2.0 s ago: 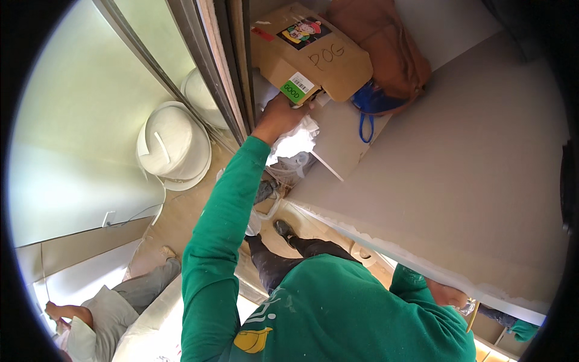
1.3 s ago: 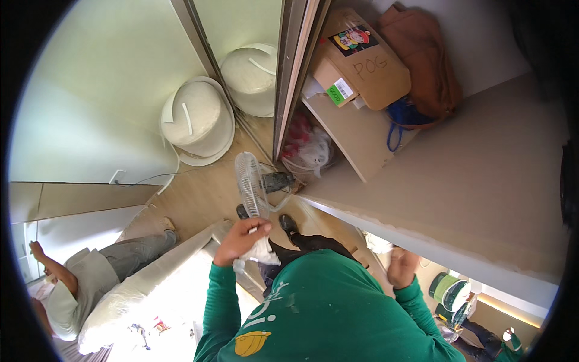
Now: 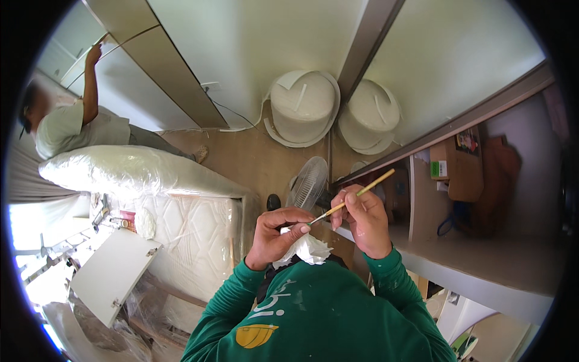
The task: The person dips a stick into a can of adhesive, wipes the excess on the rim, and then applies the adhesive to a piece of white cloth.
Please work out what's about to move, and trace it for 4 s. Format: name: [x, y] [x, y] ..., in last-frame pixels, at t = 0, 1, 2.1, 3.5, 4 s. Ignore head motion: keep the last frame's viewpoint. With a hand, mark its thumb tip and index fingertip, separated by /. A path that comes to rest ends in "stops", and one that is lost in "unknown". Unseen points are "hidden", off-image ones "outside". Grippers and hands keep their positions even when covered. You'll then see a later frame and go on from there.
crumpled white cloth: [306, 248] [297, 245] [122, 124] [113, 139] [119, 131]
thin yellow-handled brush (stick): [355, 195] [359, 246] [306, 214] hidden hidden
left hand: [307, 227]/[311, 221] [288, 210]/[290, 196] [126, 109]/[122, 101] [132, 125]/[125, 121] [129, 119]/[123, 123]
right hand: [352, 194]/[337, 202] [337, 246]/[340, 244] [304, 220]/[305, 222] [234, 154]/[240, 155] [252, 148]/[255, 149]

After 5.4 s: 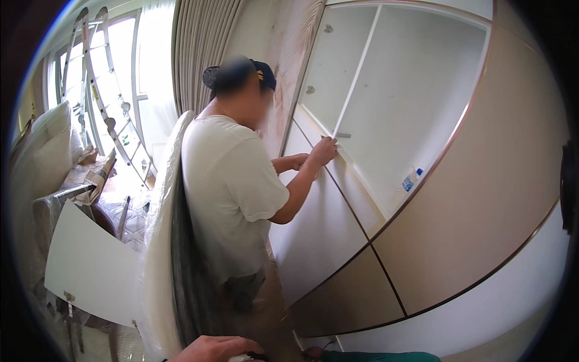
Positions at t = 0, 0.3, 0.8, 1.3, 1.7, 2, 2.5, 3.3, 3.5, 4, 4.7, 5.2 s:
crumpled white cloth: [241, 358] hidden hidden hidden hidden hidden hidden hidden [169, 290] [146, 234] [148, 218] [146, 183]
thin yellow-handled brush (stick): hidden hidden hidden hidden hidden hidden hidden [206, 202] [169, 170] [148, 184] [173, 142] [185, 112]
left hand: outside/[254, 353] outside/[245, 350] outside/[244, 359] outside/[239, 354] [235, 360]/[236, 342] outside/[237, 343] outside/[236, 350] [224, 349]/[223, 333] [174, 283]/[176, 270] [142, 223]/[143, 220] [163, 207]/[169, 207] [165, 171]/[170, 177]
right hand: [298, 356]/[299, 357] [285, 351]/[283, 348] [266, 342]/[265, 340] [265, 343]/[264, 341] [253, 330]/[253, 328] [248, 323]/[248, 321] [249, 316]/[250, 314] [198, 202]/[193, 192] [158, 166]/[153, 161] [144, 182]/[141, 176] [163, 138]/[159, 134] [177, 119]/[180, 111]

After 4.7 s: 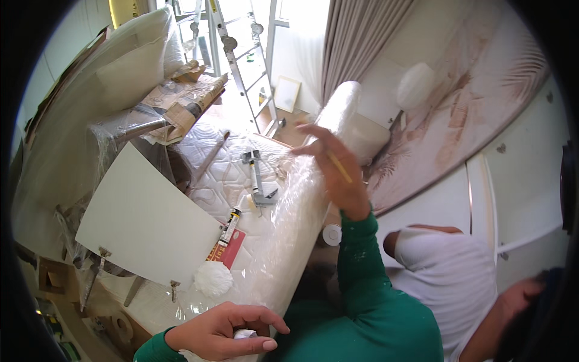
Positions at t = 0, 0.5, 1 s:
crumpled white cloth: [242, 342] [253, 265] [304, 174]
thin yellow-handled brush (stick): [333, 160] [348, 76] [338, 84]
left hand: [275, 337]/[284, 324] [300, 237]/[303, 236] [328, 161]/[326, 160]
right hand: [316, 141]/[310, 126] [334, 81]/[340, 70] [331, 89]/[331, 79]

